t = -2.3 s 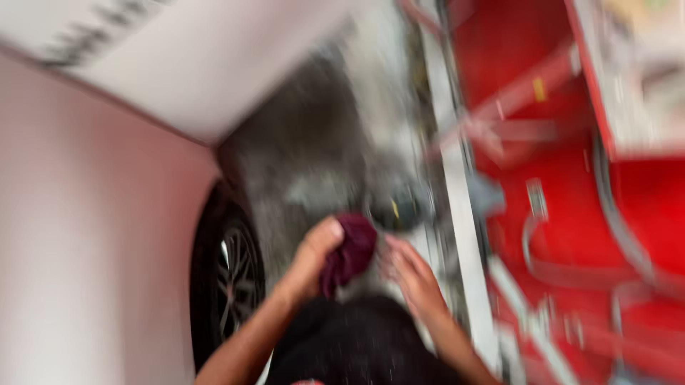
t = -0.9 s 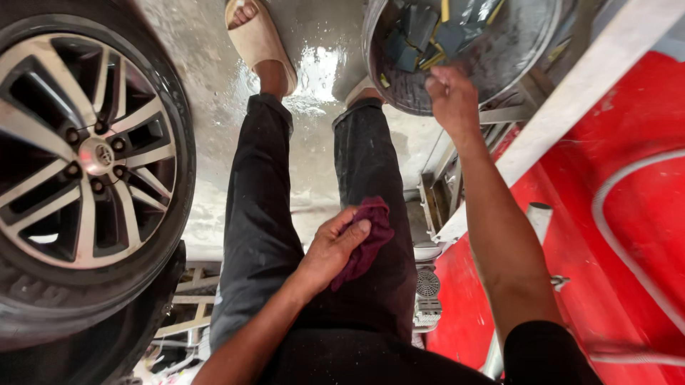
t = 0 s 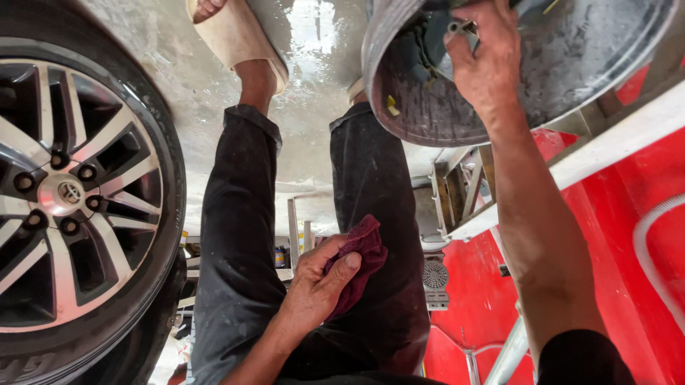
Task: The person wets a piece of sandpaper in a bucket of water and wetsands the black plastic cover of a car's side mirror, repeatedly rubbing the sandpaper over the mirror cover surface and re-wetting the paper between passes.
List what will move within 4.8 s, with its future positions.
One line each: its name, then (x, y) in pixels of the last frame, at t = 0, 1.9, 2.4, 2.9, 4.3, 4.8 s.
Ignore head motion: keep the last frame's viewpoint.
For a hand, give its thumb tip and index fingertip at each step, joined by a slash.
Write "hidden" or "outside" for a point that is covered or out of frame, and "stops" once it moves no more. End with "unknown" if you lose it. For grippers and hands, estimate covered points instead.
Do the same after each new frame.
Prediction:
maroon cloth: (359, 260) (390, 234) (376, 218) (377, 224) (437, 183) (447, 79)
left hand: (359, 257)/(368, 237) (382, 244)/(385, 240) (371, 234)/(373, 232) (373, 233)/(375, 233) (454, 214)/(453, 202) unknown
right hand: (460, 35)/(458, 7) (460, 41)/(467, 32) unknown

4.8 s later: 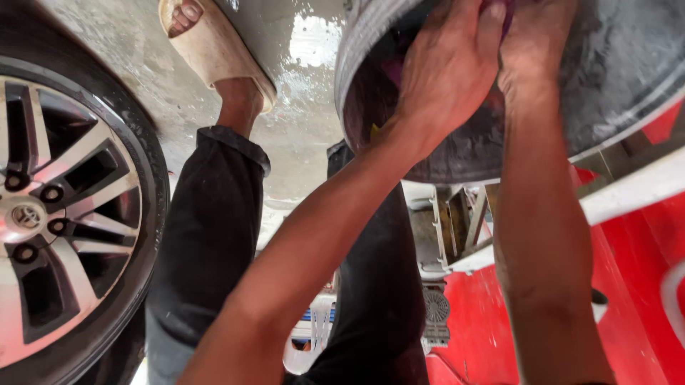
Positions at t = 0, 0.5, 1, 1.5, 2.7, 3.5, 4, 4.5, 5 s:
maroon cloth: (442, 139) (457, 3) outside stops
folded grey and yellow sandpaper: hidden (558, 1) (539, 350) hidden hidden hidden hidden hidden hidden

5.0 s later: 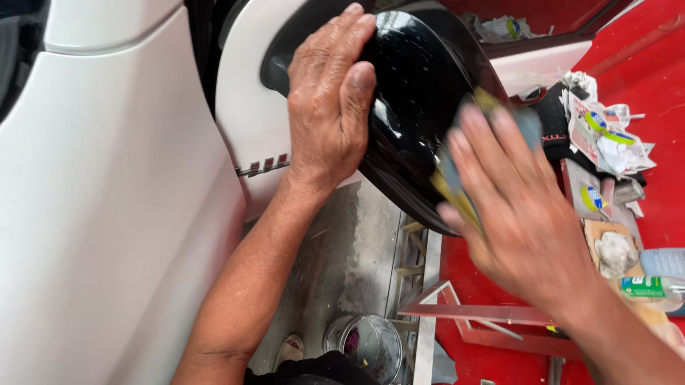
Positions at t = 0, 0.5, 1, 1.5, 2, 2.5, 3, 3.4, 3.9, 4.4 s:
folded grey and yellow sandpaper: (484, 155) (501, 173) (473, 125) (432, 68) (446, 80) (505, 146) (500, 179) (495, 197) (460, 175) (624, 178)
left hand: (366, 65)/(366, 24) (375, 70)/(374, 24) (376, 72)/(380, 29) (306, 152)/(319, 91) (289, 181)/(309, 128) (296, 177)/(316, 129) (283, 175)/(303, 124) (285, 172)/(308, 127) (274, 168)/(296, 123) (433, 168)/(397, 78)
right hand: (441, 199)/(452, 127) (444, 194)/(453, 122) (431, 161)/(434, 90) (423, 144)/(422, 78) (432, 158)/(434, 91) (456, 172)/(461, 106) (455, 204)/(460, 138) (457, 216)/(438, 159) (429, 212)/(411, 160) (649, 213)/(591, 158)

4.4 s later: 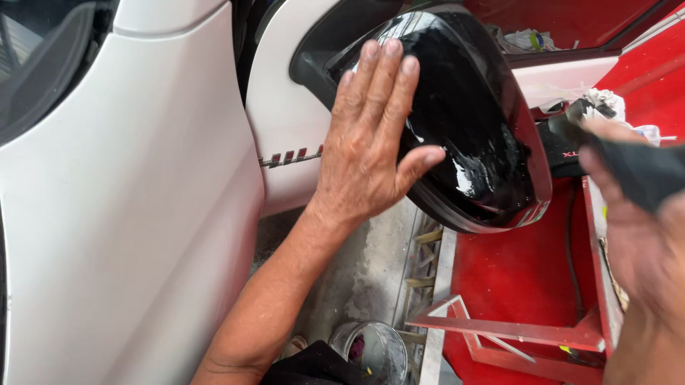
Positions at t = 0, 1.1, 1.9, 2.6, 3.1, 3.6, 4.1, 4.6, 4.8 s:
folded grey and yellow sandpaper: (637, 169) (395, 261) (384, 262) (373, 258) (350, 226) (334, 182) (448, 197) (447, 170) (432, 109)
left hand: (442, 153)/(412, 66) (402, 277)/(408, 235) (378, 269)/(393, 237) (374, 261)/(391, 234) (344, 220)/(358, 192) (338, 175)/(344, 146) (445, 205)/(468, 165) (448, 168)/(473, 128) (451, 139)/(476, 89)
right hand: (660, 203)/(604, 150) (407, 258)/(394, 246) (414, 240)/(410, 239) (404, 240)/(405, 239) (469, 243)/(468, 249) (520, 190)/(523, 193) (493, 150)/(495, 143) (527, 157)/(500, 142) (531, 159)/(498, 144)

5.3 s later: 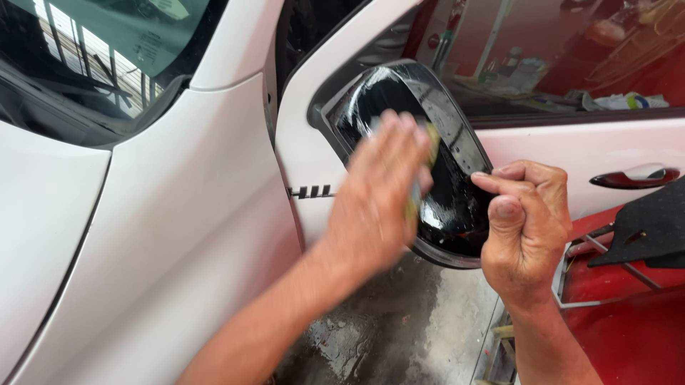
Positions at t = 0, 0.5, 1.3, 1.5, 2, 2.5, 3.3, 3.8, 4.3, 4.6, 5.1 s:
folded grey and yellow sandpaper: (407, 163) (416, 186) (390, 159) (369, 94) (363, 104) (377, 146) (380, 158) (393, 107) (412, 154) (389, 115) (412, 157)
left hand: (417, 163)/(421, 125) (419, 176)/(423, 135) (392, 162)/(389, 134) (378, 110)/(382, 91) (384, 114)/(377, 82) (380, 135)/(374, 104) (397, 148)/(396, 105) (400, 131)/(406, 92) (417, 144)/(413, 100) (395, 142)/(404, 92) (402, 156)/(415, 112)
right hand: (495, 194)/(478, 185) (499, 190)/(485, 181) (514, 194)/(495, 185) (515, 196)/(496, 184) (529, 200)/(512, 178) (540, 196)/(526, 178) (531, 218)/(516, 196) (506, 204)/(490, 190) (497, 205)/(481, 189) stops

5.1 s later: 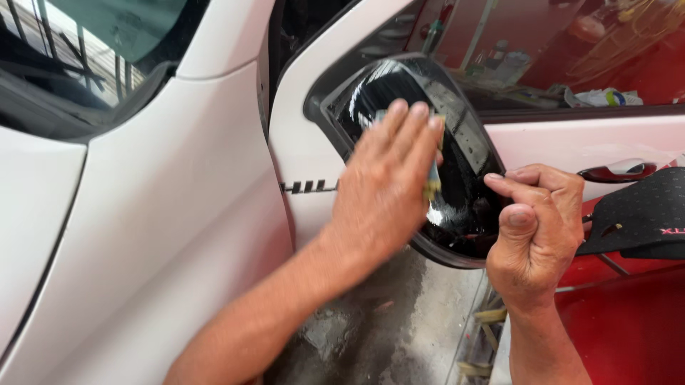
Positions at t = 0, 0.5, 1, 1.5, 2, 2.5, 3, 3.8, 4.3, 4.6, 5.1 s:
folded grey and yellow sandpaper: (417, 150) (392, 103) (402, 127) (436, 207) (393, 102) (391, 105) (383, 104) (450, 198) (426, 134) (456, 135) (406, 131)
left hand: (406, 148)/(422, 104) (408, 129)/(414, 92) (410, 149)/(420, 104) (433, 189)/(451, 146) (402, 126)/(414, 81) (412, 120)/(416, 73) (394, 120)/(398, 87) (386, 162)/(376, 113) (373, 182)/(364, 139) (379, 182)/(367, 138) (363, 186)/(351, 147)
right hand: (513, 199)/(492, 179) (515, 200)/(493, 185) (512, 201)/(491, 186) (513, 205)/(492, 189) (518, 204)/(495, 186) (517, 206)/(496, 187) (467, 211)/(502, 165) (501, 197)/(446, 141) (485, 134)/(421, 99) (499, 120)/(432, 90) (441, 120)/(382, 94)

